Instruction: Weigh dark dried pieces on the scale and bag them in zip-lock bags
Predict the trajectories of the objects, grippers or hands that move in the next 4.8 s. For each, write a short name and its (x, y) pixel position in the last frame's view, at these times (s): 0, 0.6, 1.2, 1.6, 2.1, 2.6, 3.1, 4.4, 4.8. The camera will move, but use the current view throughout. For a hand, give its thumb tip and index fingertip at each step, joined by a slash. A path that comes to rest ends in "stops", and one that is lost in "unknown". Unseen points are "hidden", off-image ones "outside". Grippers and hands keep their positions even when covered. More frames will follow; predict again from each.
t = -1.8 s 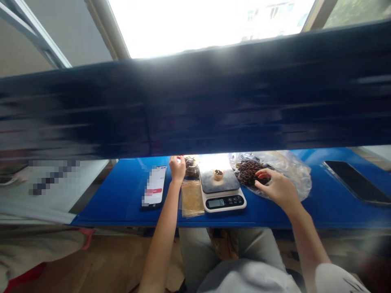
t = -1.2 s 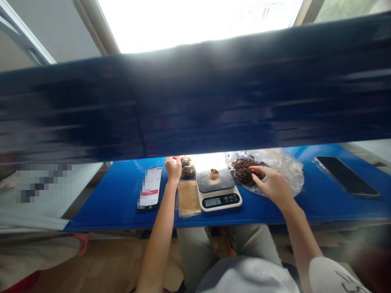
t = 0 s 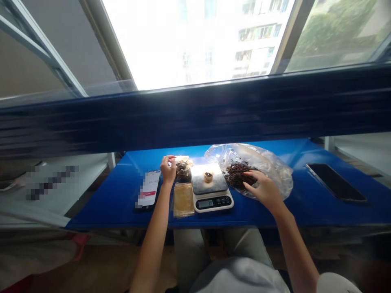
right hand: (245, 181)/(243, 174) (253, 184)/(248, 178) (246, 183)/(243, 175) stops

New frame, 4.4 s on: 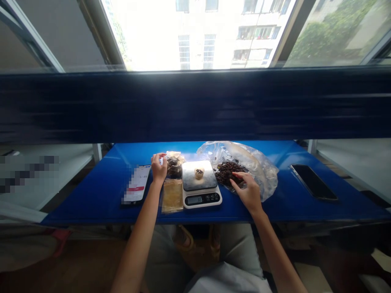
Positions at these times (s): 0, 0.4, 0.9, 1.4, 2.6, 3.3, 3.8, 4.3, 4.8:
right hand: (232, 179)/(233, 174) (233, 180)/(233, 173) (236, 179)/(237, 173) (227, 172)/(227, 166) (226, 176)/(227, 168) (235, 183)/(236, 175) (239, 184)/(238, 177) (235, 177)/(234, 171) (226, 175)/(224, 169)

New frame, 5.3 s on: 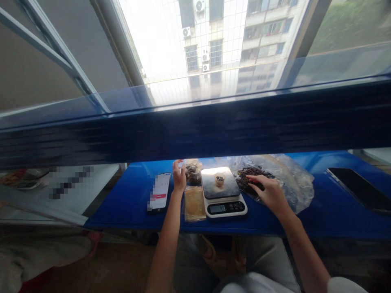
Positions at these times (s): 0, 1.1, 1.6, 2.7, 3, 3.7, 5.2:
small dark dried piece: hidden hidden hidden (235, 175) (221, 174) (220, 177) (217, 176)
right hand: (250, 182)/(245, 177) (247, 181)/(247, 176) (250, 180)/(247, 176) (238, 176)/(235, 171) (222, 175)/(219, 169) (219, 181)/(218, 174) (261, 184)/(259, 176)

